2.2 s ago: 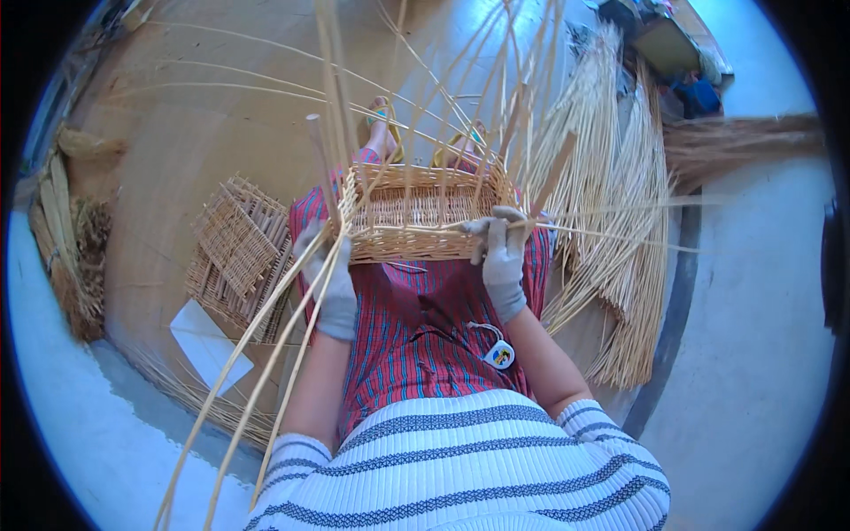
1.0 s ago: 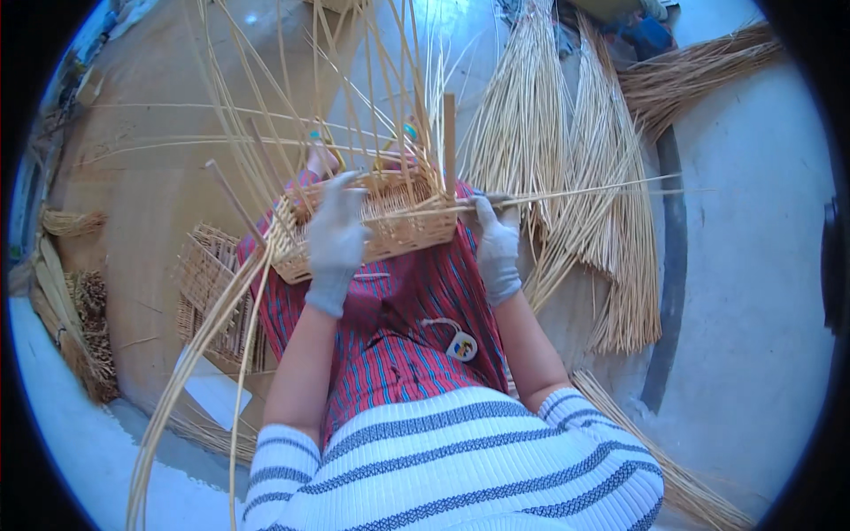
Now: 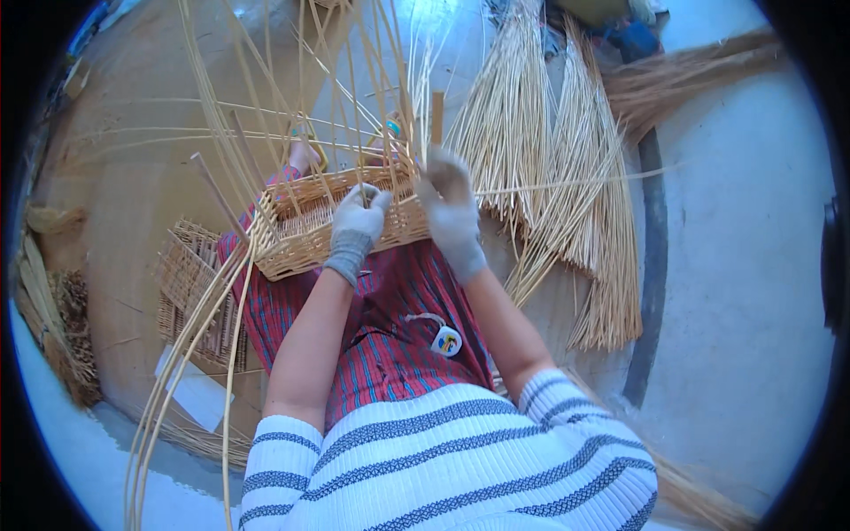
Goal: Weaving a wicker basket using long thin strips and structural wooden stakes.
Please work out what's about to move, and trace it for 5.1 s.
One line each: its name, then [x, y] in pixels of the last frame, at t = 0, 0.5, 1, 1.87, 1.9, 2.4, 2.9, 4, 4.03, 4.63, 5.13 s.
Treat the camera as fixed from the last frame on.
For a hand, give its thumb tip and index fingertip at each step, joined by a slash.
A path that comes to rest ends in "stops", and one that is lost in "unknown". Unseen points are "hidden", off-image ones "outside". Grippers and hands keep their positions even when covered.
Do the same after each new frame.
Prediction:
unfinished wicker basket with stakes and strips: [343, 222] [340, 216] [346, 213] [348, 215] [346, 218] [354, 209] [349, 211] [346, 220] [348, 219] [345, 215] [347, 223]
left hand: [389, 193]/[383, 197] [315, 260]/[302, 239] [271, 268]/[248, 247] [275, 267]/[257, 249] [274, 268]/[256, 250] [298, 217]/[297, 218] [306, 210]/[296, 224] [344, 173]/[325, 161] [334, 163]/[316, 150] [376, 224]/[370, 213] [245, 316]/[239, 299]
right hand: [416, 187]/[430, 161] [380, 216]/[383, 170] [236, 183]/[247, 166] [307, 209]/[300, 213] [324, 214]/[316, 220] [313, 174]/[317, 145] [372, 210]/[362, 210] [459, 183]/[455, 181] [474, 176]/[474, 173] [454, 177]/[455, 151] [276, 425]/[263, 405]

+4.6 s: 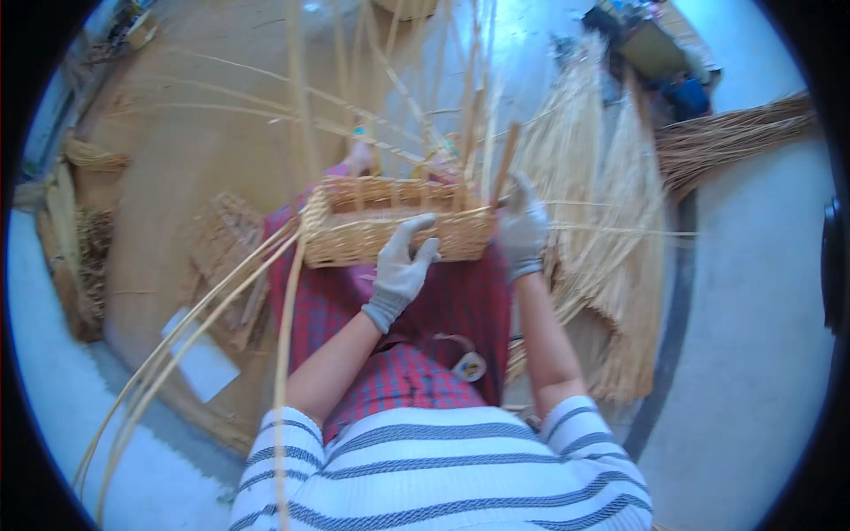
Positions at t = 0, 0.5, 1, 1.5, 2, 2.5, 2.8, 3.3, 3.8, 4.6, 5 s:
unfinished wicker basket with stakes and strips: [398, 222] [400, 229] [398, 224] [398, 222] [405, 224] [409, 223] [396, 224] [405, 219] [393, 223] [381, 228] [400, 228]
left hand: [428, 236]/[423, 224] [280, 296]/[277, 278] [285, 284]/[293, 268] [342, 242]/[322, 223] [339, 238]/[321, 224] [390, 219]/[386, 227] [376, 214]/[375, 223] [375, 210]/[376, 217] [378, 197]/[364, 189] [423, 205]/[418, 206] [292, 280]/[275, 264]
right hand: [508, 206]/[513, 180] [286, 407]/[277, 384] [435, 204]/[417, 215] [419, 234]/[420, 223] [389, 168]/[412, 123] [428, 190]/[432, 174] [467, 212]/[475, 185] [388, 154]/[360, 116] [482, 210]/[484, 194] [492, 233]/[502, 213] [271, 363]/[248, 355]

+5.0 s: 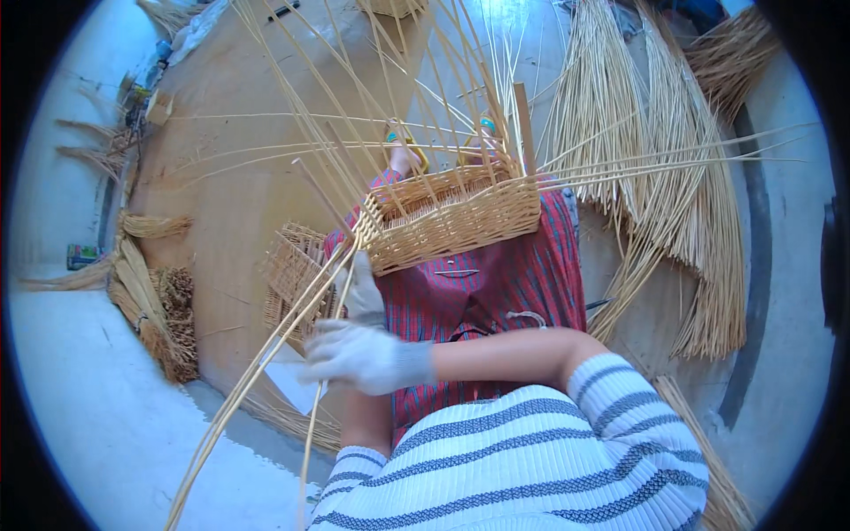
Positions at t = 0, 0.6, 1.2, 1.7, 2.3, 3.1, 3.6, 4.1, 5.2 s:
left hand: [355, 291]/[337, 280] [327, 263]/[339, 253] [403, 210]/[405, 213] [402, 201]/[404, 219] [449, 196]/[444, 197] [527, 201]/[507, 155] [435, 178]/[448, 173] [404, 251]/[408, 242] [317, 230]/[339, 209]
right hand: [340, 370]/[317, 366] [410, 170]/[412, 154] [372, 137]/[357, 114] [484, 181]/[475, 179] [530, 171]/[527, 155] [595, 135]/[590, 124] [516, 188]/[524, 166] [515, 164]/[532, 150] [451, 192]/[445, 204]

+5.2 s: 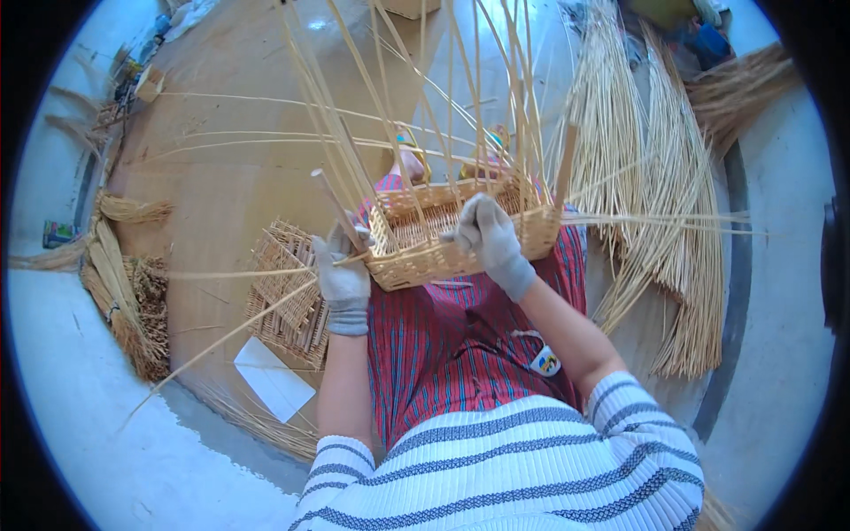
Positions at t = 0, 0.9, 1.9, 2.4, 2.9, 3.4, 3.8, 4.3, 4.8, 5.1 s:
left hand: [318, 237]/[343, 215] [383, 246]/[371, 246] [428, 193]/[407, 190] [482, 207]/[474, 206] [468, 237]/[460, 223] [379, 270]/[359, 243] [384, 269]/[373, 258] [356, 262]/[350, 237] [355, 228]/[349, 216] [369, 225]/[368, 215]
right hand: [473, 210]/[467, 222] [425, 180]/[433, 137] [526, 213]/[524, 199] [497, 153]/[496, 119] [514, 212]/[523, 179] [333, 345]/[316, 324] [344, 359]/[355, 344] [222, 273]/[212, 260] [273, 132]/[274, 122] [342, 129]/[333, 108]

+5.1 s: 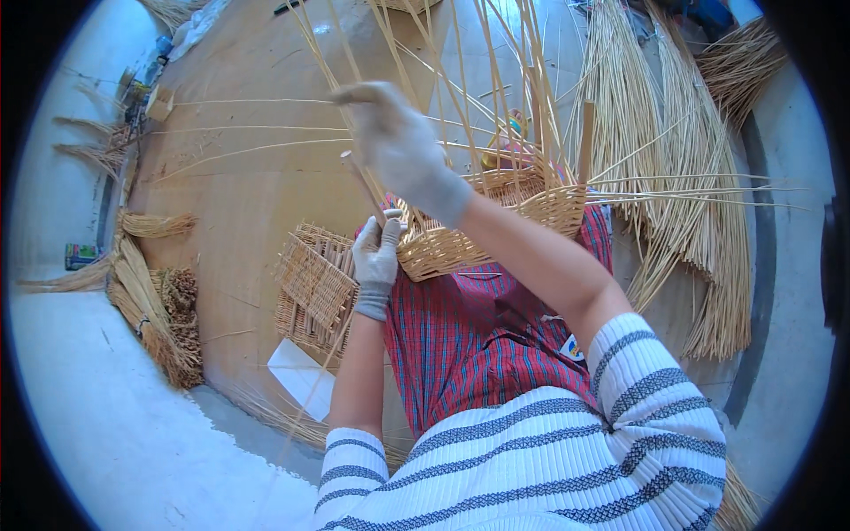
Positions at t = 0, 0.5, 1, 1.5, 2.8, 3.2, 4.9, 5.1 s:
left hand: [394, 218]/[393, 209] [393, 212]/[382, 205] [433, 218]/[428, 222] [454, 192]/[443, 173] [350, 270]/[356, 254] [338, 210]/[389, 222] [457, 191]/[452, 199] [509, 187]/[501, 188]
right hand: [358, 126]/[345, 106] [527, 203]/[527, 200] [514, 191]/[511, 173] [548, 188]/[549, 181] [365, 324]/[343, 299] [475, 212]/[463, 226] [548, 188]/[549, 159] [537, 136]/[526, 103]

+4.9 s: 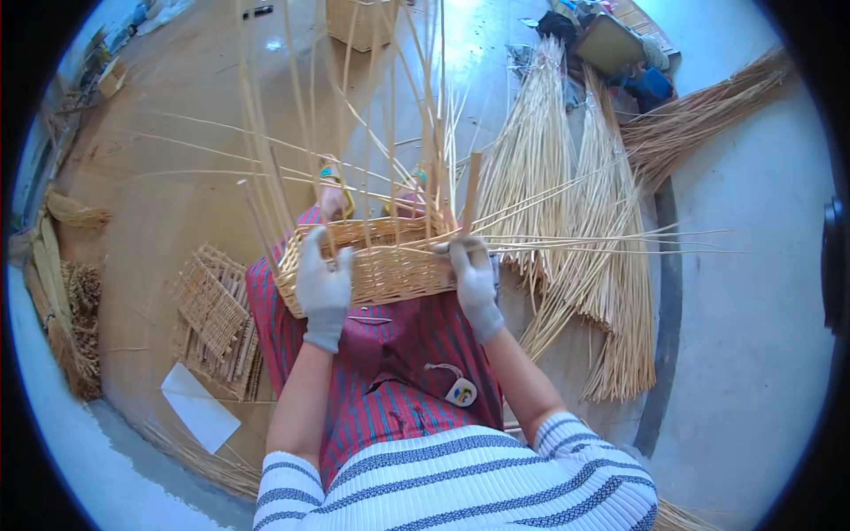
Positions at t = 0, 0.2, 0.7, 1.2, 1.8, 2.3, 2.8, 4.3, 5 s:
unfinished wicker basket with stakes and strips: [368, 264] [371, 269] [387, 260] [385, 271] [385, 271] [385, 271] [391, 263] [419, 195] [415, 219]
small white tape measure: [461, 393] [461, 393] [448, 387] [433, 303] [534, 151] [524, 155] [507, 198] [493, 135] [485, 195]
left hand: [355, 235]/[349, 242] [407, 237]/[400, 237] [399, 241]/[393, 225] [422, 307]/[418, 298] [250, 167]/[256, 158] [240, 182]/[245, 170] [403, 227]/[406, 199] [330, 133]/[355, 139] [338, 157]/[354, 162]
right hand: [444, 241]/[450, 214] [440, 191]/[435, 159] [442, 392]/[435, 372] [412, 309]/[431, 269] [510, 147]/[519, 147] [506, 154]/[513, 151] [495, 184]/[490, 204] [488, 122]/[497, 136] [486, 171]/[483, 175]

